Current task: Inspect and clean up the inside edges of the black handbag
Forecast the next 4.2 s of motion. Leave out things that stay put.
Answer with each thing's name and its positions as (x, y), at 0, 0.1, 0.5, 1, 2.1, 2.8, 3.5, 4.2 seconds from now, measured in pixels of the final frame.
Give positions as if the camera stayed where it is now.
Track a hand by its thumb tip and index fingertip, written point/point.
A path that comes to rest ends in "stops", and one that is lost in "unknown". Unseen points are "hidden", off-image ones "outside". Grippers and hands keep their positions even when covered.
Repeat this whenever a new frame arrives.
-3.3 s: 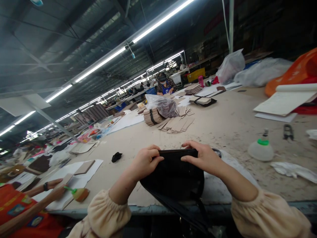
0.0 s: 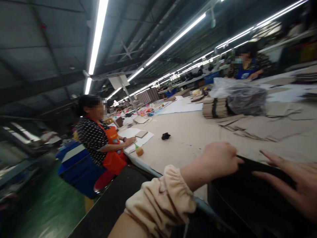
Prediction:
black handbag: (258, 202) (255, 198) (252, 192) (244, 192) (269, 197) (292, 217) outside outside
left hand: (241, 160)/(230, 161) (238, 158)/(229, 161) (233, 154)/(228, 158) (234, 159)/(229, 160) (249, 153)/(241, 158) (262, 167)/(264, 169) (293, 185)/(287, 175) (268, 165)/(259, 169)

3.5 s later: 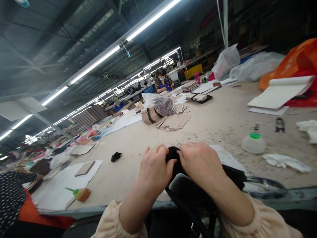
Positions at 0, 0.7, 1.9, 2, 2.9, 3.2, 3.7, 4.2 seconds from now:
black handbag: (193, 187) (188, 186) (189, 200) (190, 200) (179, 209) (183, 195) (192, 194) (195, 192)
left hand: (173, 159)/(169, 155) (166, 152)/(164, 157) (161, 172)/(155, 160) unknown
right hand: (182, 151)/(184, 156) (178, 150)/(177, 148) (173, 150)/(176, 148) (173, 152)/(175, 148) unknown

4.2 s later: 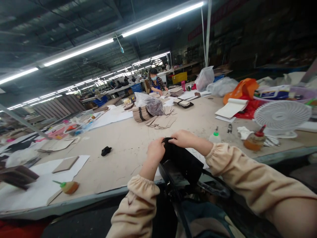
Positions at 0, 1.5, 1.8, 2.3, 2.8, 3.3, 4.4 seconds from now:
left hand: (164, 144)/(166, 139) (161, 147)/(160, 144) (161, 148)/(161, 145) (160, 150)/(158, 149) (160, 149)/(161, 145) (161, 148)/(161, 150) (159, 144)/(158, 147)

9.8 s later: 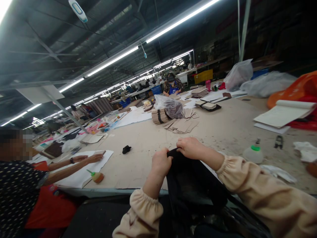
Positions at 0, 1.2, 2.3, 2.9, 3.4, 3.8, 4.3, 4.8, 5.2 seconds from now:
left hand: (171, 157)/(170, 154) (170, 154)/(170, 157) (168, 155)/(166, 159) (168, 155)/(166, 158) (171, 152)/(169, 155) (170, 152)/(169, 155) (174, 151)/(173, 152) (171, 150)/(171, 154) (171, 151)/(170, 153)

